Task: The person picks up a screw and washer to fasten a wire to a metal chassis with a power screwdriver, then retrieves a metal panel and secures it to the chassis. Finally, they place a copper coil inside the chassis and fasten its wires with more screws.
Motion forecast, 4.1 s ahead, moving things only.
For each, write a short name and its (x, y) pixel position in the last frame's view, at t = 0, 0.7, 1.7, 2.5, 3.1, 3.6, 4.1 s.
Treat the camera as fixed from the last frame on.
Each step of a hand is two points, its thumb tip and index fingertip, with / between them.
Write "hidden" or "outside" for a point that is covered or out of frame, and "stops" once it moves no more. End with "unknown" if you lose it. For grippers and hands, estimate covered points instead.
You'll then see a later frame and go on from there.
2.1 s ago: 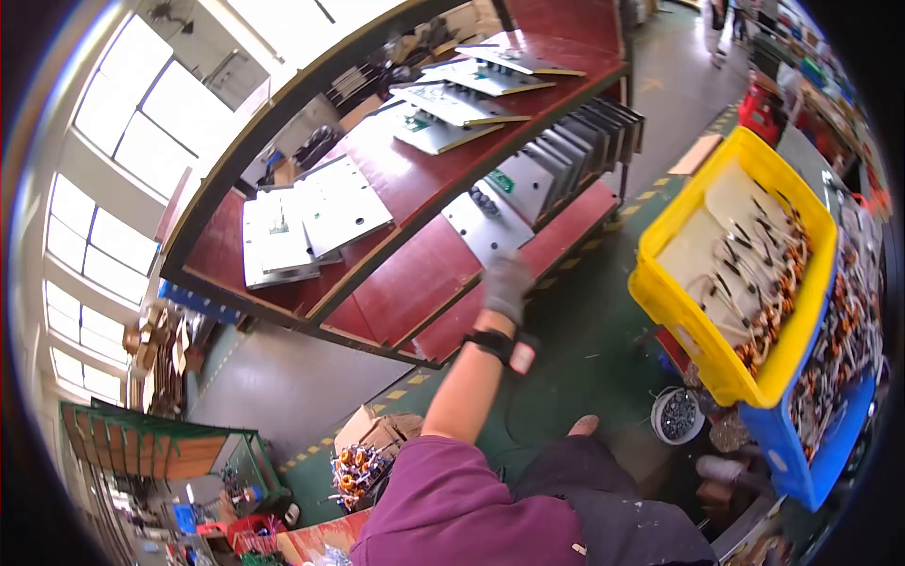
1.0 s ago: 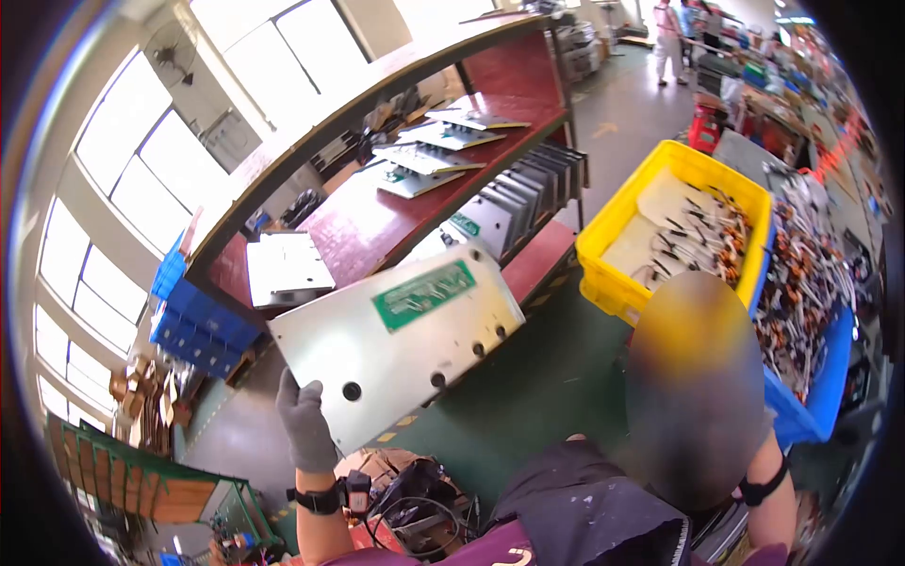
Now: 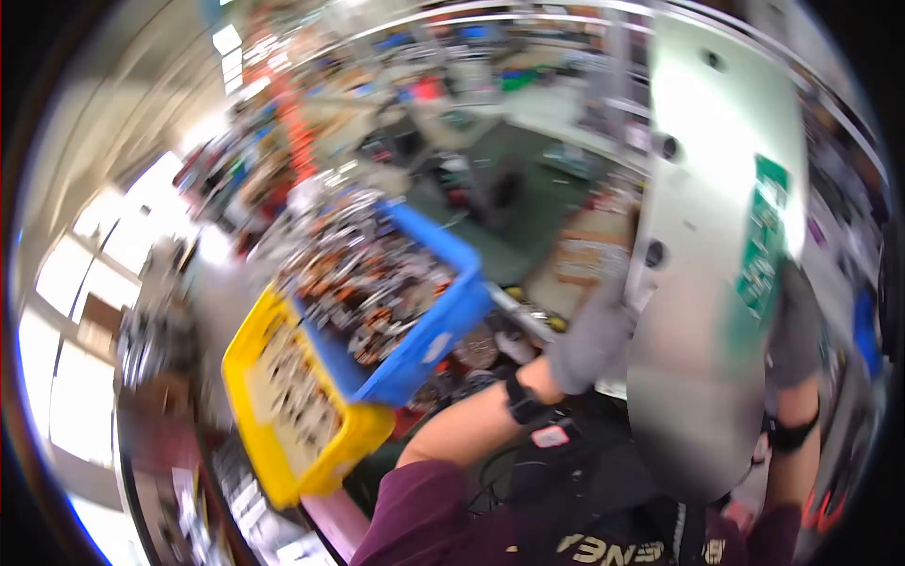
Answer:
silver metal panel with green circuit board: (714, 226) (810, 255) (816, 274) (792, 319) (776, 332) (778, 343) (781, 338)
dark gray metal chassis: hidden (750, 402) (788, 378) (773, 390) stops
left hand: (650, 299)/(653, 279) (783, 241)/(777, 239) (801, 274)/(798, 272) (778, 330)/(772, 322) (767, 346)/(745, 337) (758, 351)/(741, 342) (756, 348)/(738, 336)
right hand: (783, 264)/(757, 253) (775, 426)/(759, 432) (810, 353)/(803, 347) (779, 449)/(776, 448) (795, 352)/(788, 352) (796, 369)/(792, 371) (804, 383)/(802, 376)

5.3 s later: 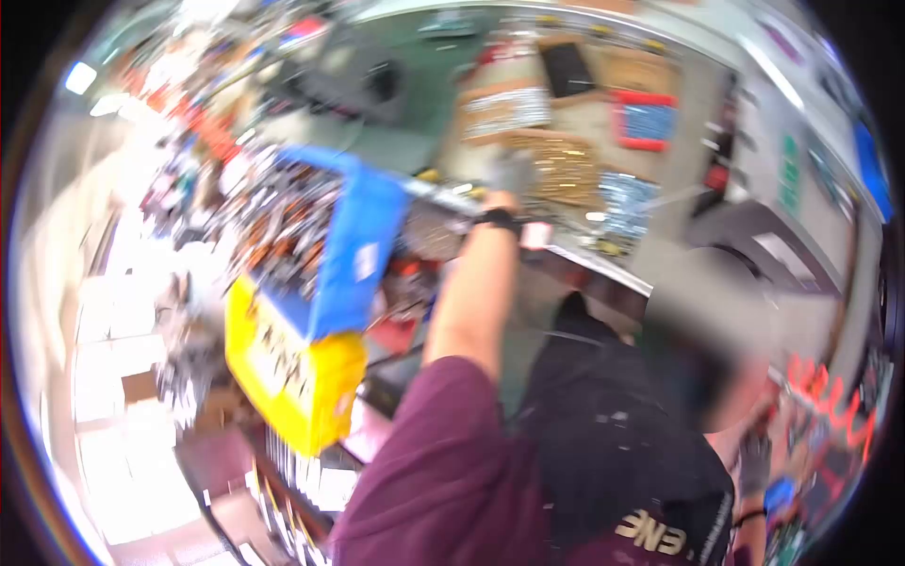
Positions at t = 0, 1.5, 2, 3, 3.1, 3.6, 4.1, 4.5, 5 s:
silver metal panel with green circuit board: (775, 156) (775, 156) (775, 156) (769, 159) (768, 160) (765, 175) (771, 165) stops
dark gray metal chassis: (749, 238) (749, 238) (749, 238) (753, 248) (746, 249) (768, 265) (770, 255) stops
red power screwdriver: hidden (709, 324) hidden (830, 200) (853, 231) (734, 305) (687, 303) (690, 299) (682, 341)
left hand: (519, 167)/(520, 169) (687, 195)/(696, 217) (723, 158)/(705, 169) (731, 197)/(714, 183) (728, 198)/(714, 186) (722, 203)/(709, 194) (726, 205)/(714, 194) (726, 202)/(715, 193) (709, 244)/(702, 260)
right hand: (743, 453)/(748, 433) (700, 299)/(691, 300) (880, 246)/(870, 243) (835, 194)/(822, 201) (855, 223)/(842, 225) (727, 364)/(713, 349) (658, 304)/(681, 303) (667, 298)/(689, 304) (651, 346)/(686, 340)

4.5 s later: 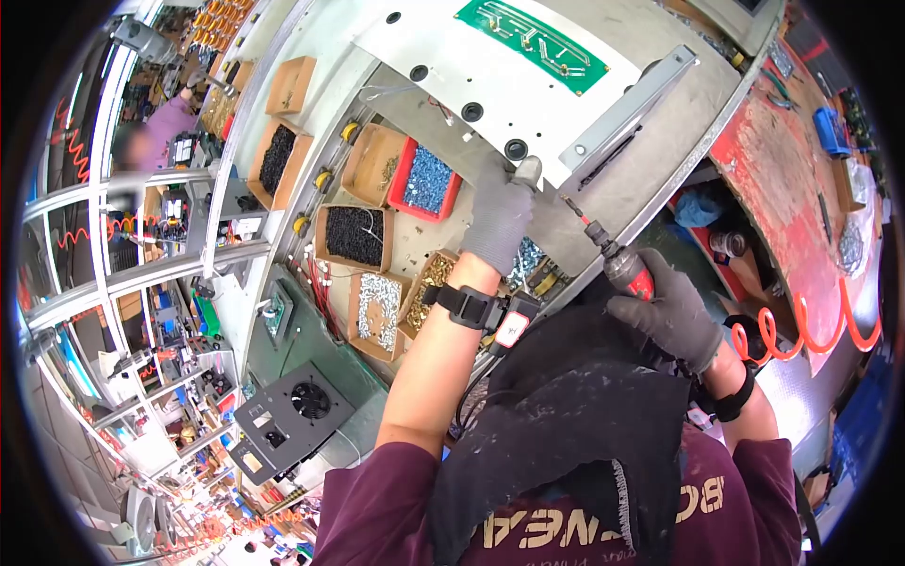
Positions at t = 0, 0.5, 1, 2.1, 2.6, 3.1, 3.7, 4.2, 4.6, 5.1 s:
dark gray metal chassis: (619, 125) (616, 127) (616, 127) (606, 136) (631, 142) stops
red power screwdriver: (628, 272) (666, 300) (689, 302) (723, 172) (744, 180) (776, 153) outside outside outside outside
left hand: (535, 161)/(521, 167) (577, 212)/(591, 220) (663, 214)/(646, 232) (610, 68)/(601, 53) (356, 59)/(344, 53) (444, 179)/(430, 183) (423, 186)/(420, 180) (396, 182)/(406, 175) (368, 82)/(407, 88) (391, 61)/(436, 77)
right hand: (615, 312)/(632, 268) (653, 352)/(667, 286) (682, 347)/(691, 296) (722, 202)/(726, 170) (751, 187)/(758, 174) (768, 176)/(781, 154) unknown

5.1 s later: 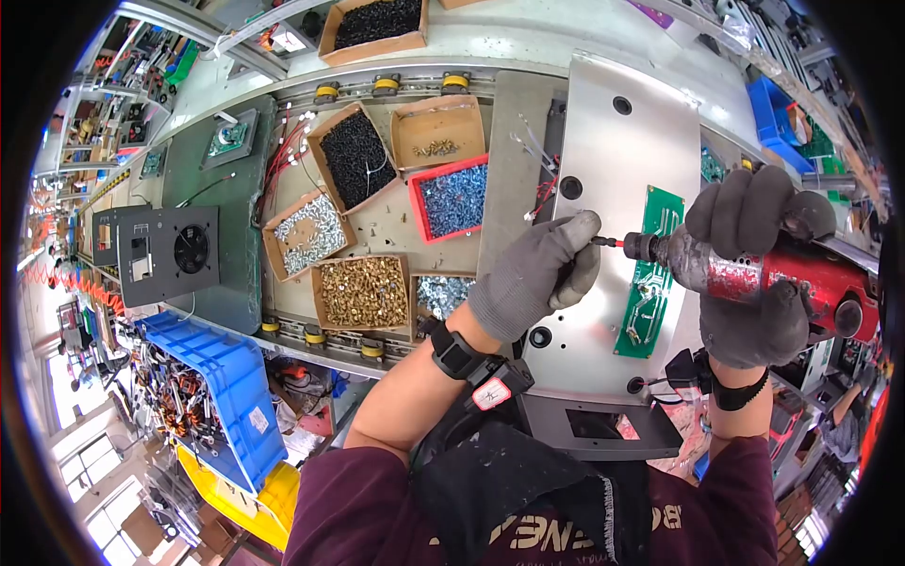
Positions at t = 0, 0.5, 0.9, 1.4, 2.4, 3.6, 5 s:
red power screwdriver: (764, 276) (709, 270) (692, 277) (668, 312) (683, 391) (604, 458) hidden
left hand: (587, 216)/(583, 279) (558, 237)/(535, 251) (557, 273)/(534, 287) (554, 277)/(538, 292) (547, 262)/(563, 298) (479, 316)/(489, 350) (473, 340)/(469, 327)
right hand: (788, 319)/(790, 225) (674, 284)/(687, 216) (665, 289)/(680, 223) (626, 323)/(649, 259) (681, 420)/(705, 346) (563, 467)/(572, 434) (671, 450)/(680, 444)

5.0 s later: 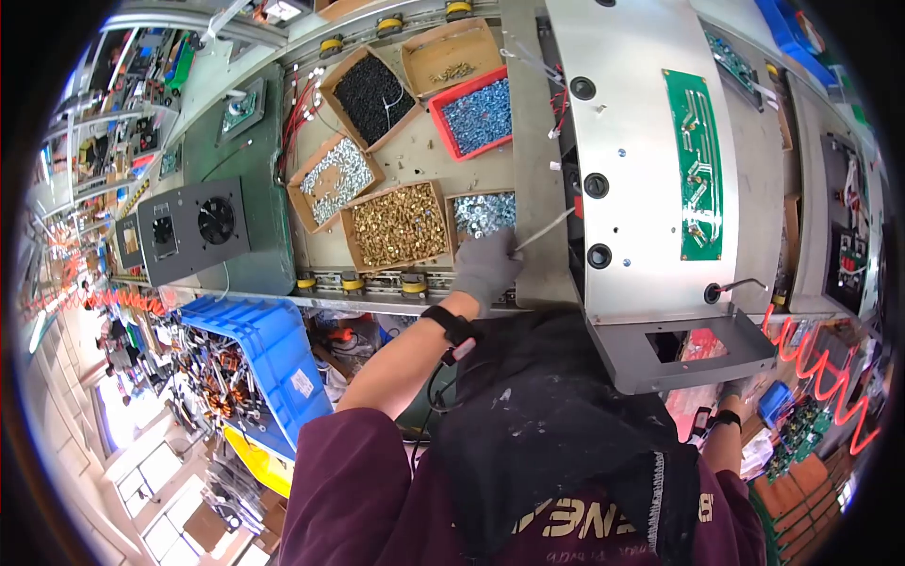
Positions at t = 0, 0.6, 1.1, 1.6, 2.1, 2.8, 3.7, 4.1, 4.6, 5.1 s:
silver metal panel with green circuit board: (651, 170) (651, 170) (651, 170) (651, 170) (649, 141) (675, 259) (657, 230) (650, 228) (648, 233) (633, 241)
dark gray metal chassis: (676, 347) (676, 347) (676, 347) (676, 347) (677, 345) (583, 236) (785, 318) (795, 316) stops
red wire with white connector: hidden hidden hidden hidden hidden hidden (513, 158) (422, 172) (400, 138) hidden
white cable with connector: (542, 231) (528, 210) (544, 216) (555, 220) hidden hidden hidden hidden hidden hidden
left hand: (520, 256)/(514, 243) (511, 244)/(522, 226) (592, 196)/(597, 189) (586, 197)/(602, 178) (510, 74)/(511, 54) (490, 120)/(499, 119) (545, 229)/(557, 207) (387, 163)/(405, 165) (369, 141)/(377, 123) (523, 233)/(537, 218)
right hand: (736, 384)/(746, 377) (837, 380)/(850, 355) (686, 192)/(674, 163) (611, 194)/(601, 181) (632, 405)/(642, 383) (778, 343)/(776, 312) (688, 281)/(695, 260) (690, 284)/(697, 264) (693, 284)/(699, 265) (686, 283)/(702, 259)

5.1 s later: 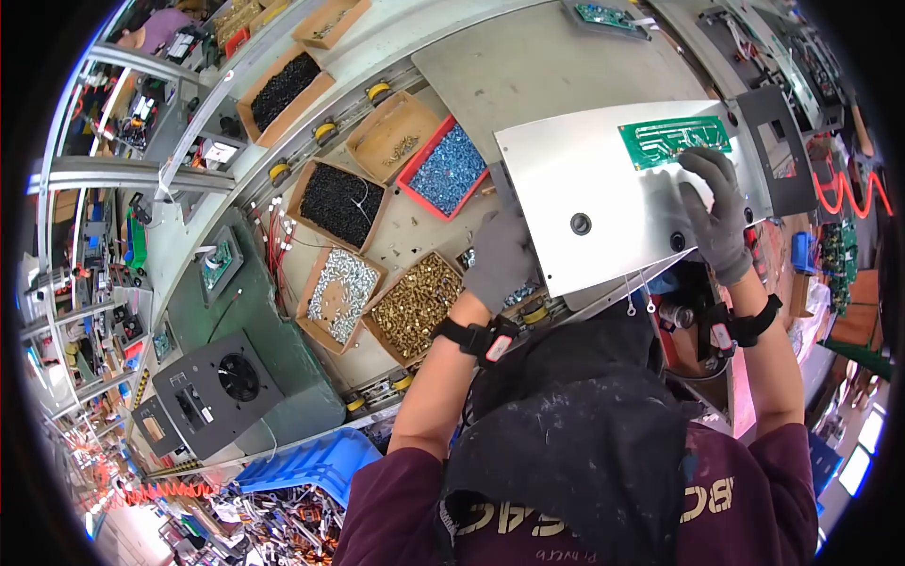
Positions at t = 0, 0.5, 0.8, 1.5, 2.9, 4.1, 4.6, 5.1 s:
silver metal panel with green circuit board: (629, 191) (631, 176) (625, 171) (630, 153) (703, 42) (767, 62) stops
dark gray metal chassis: (772, 151) (773, 146) (772, 149) (776, 153) (710, 189) (733, 92) stops
dark gray metal chassis: (212, 393) (212, 393) (212, 393) (212, 393) (212, 393) (212, 393) (212, 393) (265, 356)
green conveyor pallet: (262, 333) (262, 333) (262, 333) (262, 333) (262, 333) (262, 333) (264, 345) (316, 287)
gray conveyor pallet: (530, 78) (530, 78) (530, 78) (530, 78) (590, 137) (654, 76) stops
red wire with white connector: hidden hidden hidden (489, 149) outside hidden hidden hidden
left hand: (546, 238)/(549, 219) (569, 225)/(575, 195) (538, 206)/(571, 195) (523, 174)/(562, 169) (581, 233)/(555, 228) (394, 355)/(385, 348) (313, 371)/(294, 384) (432, 340)/(416, 338)
right hand: (688, 185)/(687, 160) (616, 214)/(612, 186) (611, 209)/(606, 181) (569, 207)/(563, 189) (768, 182)/(774, 158) (568, 176)/(562, 165) (562, 164)/(558, 154) (499, 249)/(488, 249)

